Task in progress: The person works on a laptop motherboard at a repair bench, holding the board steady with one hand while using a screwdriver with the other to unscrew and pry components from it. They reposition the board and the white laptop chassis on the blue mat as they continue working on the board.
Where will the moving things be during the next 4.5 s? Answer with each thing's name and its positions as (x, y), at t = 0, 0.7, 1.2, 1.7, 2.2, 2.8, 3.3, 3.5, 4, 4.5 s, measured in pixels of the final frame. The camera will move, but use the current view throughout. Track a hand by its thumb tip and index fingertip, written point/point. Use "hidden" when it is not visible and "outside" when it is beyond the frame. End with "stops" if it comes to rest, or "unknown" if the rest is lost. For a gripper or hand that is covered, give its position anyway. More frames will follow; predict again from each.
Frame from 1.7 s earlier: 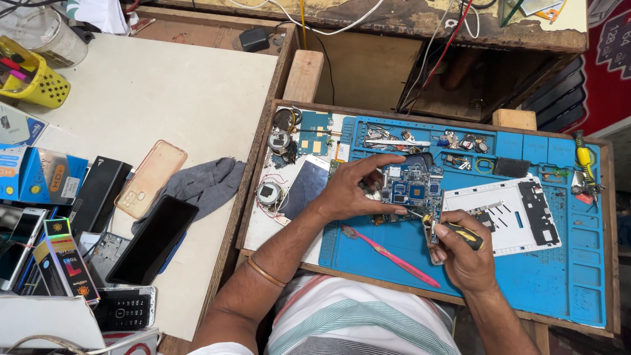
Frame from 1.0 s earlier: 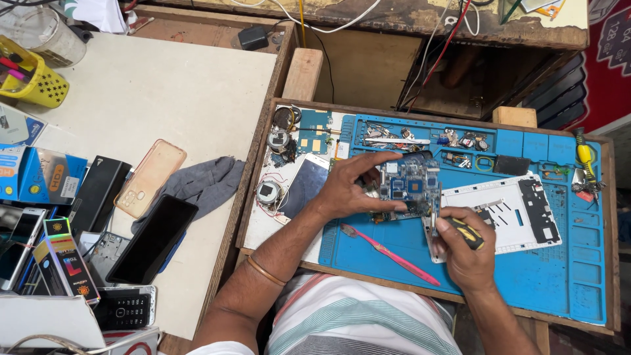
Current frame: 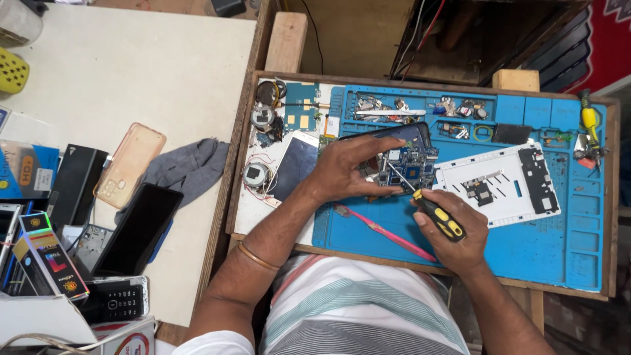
blue circuit board: (410, 168) (410, 166) (398, 148) (401, 155) (408, 173) stops
black and yellow screwdriver: (435, 211) (434, 211) (460, 204) (491, 186) (448, 205) stops
left hand: (397, 194)/(401, 141) (395, 192)/(400, 139) (389, 178)/(384, 123) (389, 183)/(387, 129) (392, 199)/(399, 143) (393, 198)/(399, 142) (392, 197)/(395, 139) (392, 197)/(390, 138) (392, 196)/(392, 138) (391, 198)/(397, 144)
right hand: (418, 214)/(425, 191) (417, 214)/(423, 190) (442, 206)/(453, 184) (474, 184)/(484, 166) (428, 203)/(423, 191) (431, 202)/(423, 195) (431, 204)/(423, 198) stops

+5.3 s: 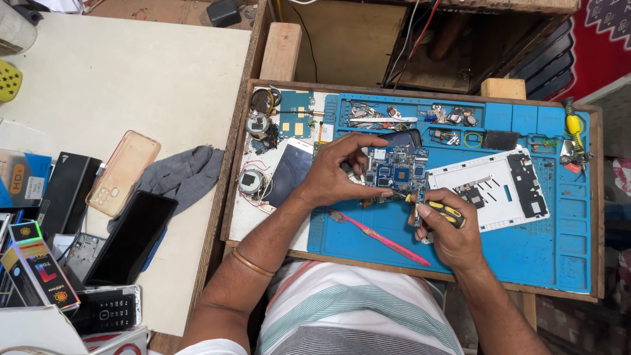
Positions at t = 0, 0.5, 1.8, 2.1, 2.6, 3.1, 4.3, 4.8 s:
blue circuit board: (398, 171) (396, 157) (398, 158) (399, 162) (400, 169) (405, 179) (406, 169) (409, 170)
black and yellow screwdriver: (442, 210) (451, 207) (464, 213) (457, 211) (452, 219) (429, 222) (444, 205) (450, 206)
left hand: (385, 196)/(385, 146) (386, 182)/(380, 129) (388, 185)/(381, 133) (388, 188)/(385, 135) (391, 192)/(392, 143) (393, 204)/(397, 152) (386, 190)/(391, 143) (373, 158)/(381, 145)
right hand: (422, 208)/(416, 202) (438, 205)/(454, 187) (450, 209)/(462, 190) (443, 208)/(454, 189) (436, 215)/(449, 196) (413, 220)/(420, 201) (425, 203)/(421, 192) (432, 203)/(429, 194)

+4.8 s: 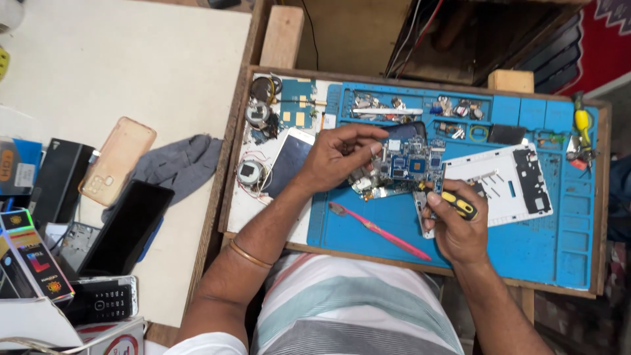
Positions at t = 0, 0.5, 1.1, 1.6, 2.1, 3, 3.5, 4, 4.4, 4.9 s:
blue circuit board: (412, 163) (410, 166) (409, 168) (406, 167) (403, 165) (410, 164) (400, 153) stops
black and yellow screwdriver: (453, 200) (451, 203) (450, 206) (448, 205) (443, 202) (449, 199) (475, 196) (463, 205) (471, 203) (452, 205)
left hand: (375, 149)/(384, 136) (374, 150)/(379, 143) (374, 152)/(378, 144) (372, 153)/(375, 143) (372, 150)/(372, 144) (392, 197)/(397, 132) (392, 182)/(388, 126) (393, 190)/(393, 133) (390, 187)/(390, 129) (391, 183)/(392, 129)
right hand: (434, 196)/(431, 187) (432, 201)/(430, 191) (430, 201)/(429, 192) (427, 202)/(426, 190) (423, 199)/(420, 189) (432, 195)/(426, 188) (462, 195)/(470, 173) (454, 203)/(456, 182) (462, 202)/(466, 181) (438, 202)/(445, 182)

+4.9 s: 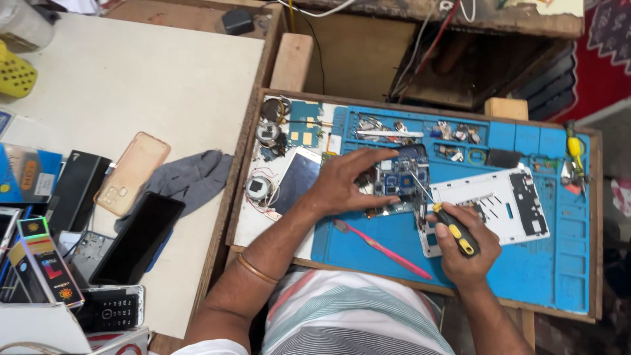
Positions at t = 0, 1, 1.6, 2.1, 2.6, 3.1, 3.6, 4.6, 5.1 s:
blue circuit board: (402, 179) (404, 175) (402, 173) (401, 171) (399, 174) (401, 176) (404, 173) (407, 158) (403, 155)
black and yellow screwdriver: (453, 227) (445, 229) (447, 219) (450, 219) (447, 219) (430, 223) (421, 214) (431, 196) (463, 199)
left hand: (394, 204)/(395, 153) (394, 196)/(393, 151) (396, 199)/(396, 148) (395, 196)/(394, 145) (393, 197)/(391, 147) (393, 200)/(393, 148) (395, 198)/(397, 148) (400, 186)/(400, 136) (396, 184)/(394, 133)
right hand: (439, 223)/(446, 204) (431, 218)/(447, 204) (436, 213)/(449, 198) (436, 213)/(448, 197) (434, 214)/(448, 197) (418, 219)/(426, 202) (406, 213)/(416, 194) (417, 193)/(424, 175) (449, 193)/(453, 180)

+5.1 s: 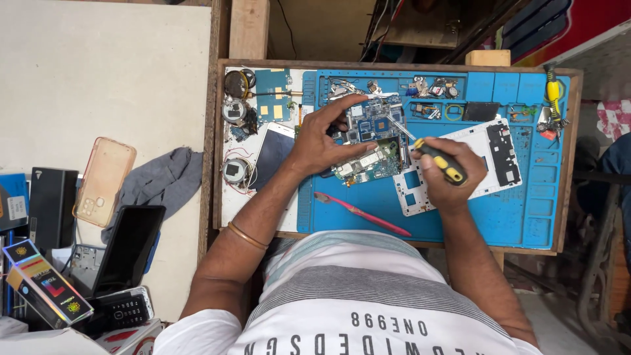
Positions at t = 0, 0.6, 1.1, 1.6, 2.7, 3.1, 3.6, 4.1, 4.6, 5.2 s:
blue circuit board: (377, 121) (373, 120) (375, 122) (380, 126) (372, 118) (370, 117) (379, 141) (383, 136) (385, 128) (384, 125)
black and yellow screwdriver: (438, 160) (455, 150) (436, 156) (405, 164) (433, 152) (434, 151) (422, 144) (430, 137) (413, 163) (418, 167)
left hand: (372, 152)/(366, 98) (369, 149)/(362, 96) (372, 149)/(365, 97) (376, 155)/(372, 101) (369, 147)/(362, 96) (366, 144)/(358, 94) (373, 167)/(370, 114) (373, 165)/(363, 109) (374, 157)/(362, 104) (371, 154)/(360, 102)
right hand: (425, 155)/(428, 141) (443, 146)/(446, 132) (425, 153)/(428, 138) (390, 164)/(396, 148) (420, 148)/(428, 131) (423, 146)/(428, 129) (404, 146)/(408, 129) (412, 140)/(419, 124) (401, 160)/(407, 143) (403, 169)/(401, 154)

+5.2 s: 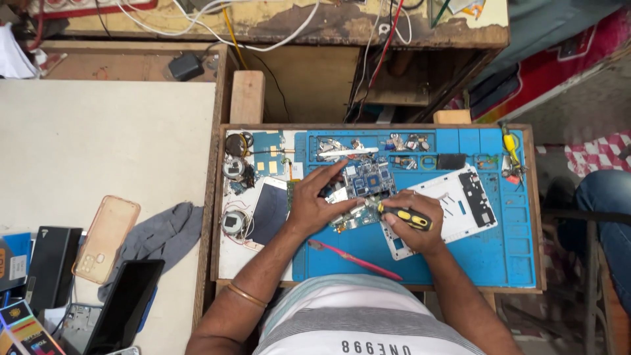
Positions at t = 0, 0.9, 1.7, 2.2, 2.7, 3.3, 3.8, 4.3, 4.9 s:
black and yellow screwdriver: (403, 215) (426, 182) (419, 185) (434, 188) (395, 210) (399, 212) (424, 201) (426, 201) (438, 190)
right hand: (390, 217)/(387, 203) (415, 180)/(415, 165) (400, 186)/(402, 171) (416, 185)/(424, 171) (380, 208)/(383, 191) (380, 210)/(383, 194) (407, 197)/(411, 181) (412, 195)/(417, 181) (421, 186)/(426, 173)

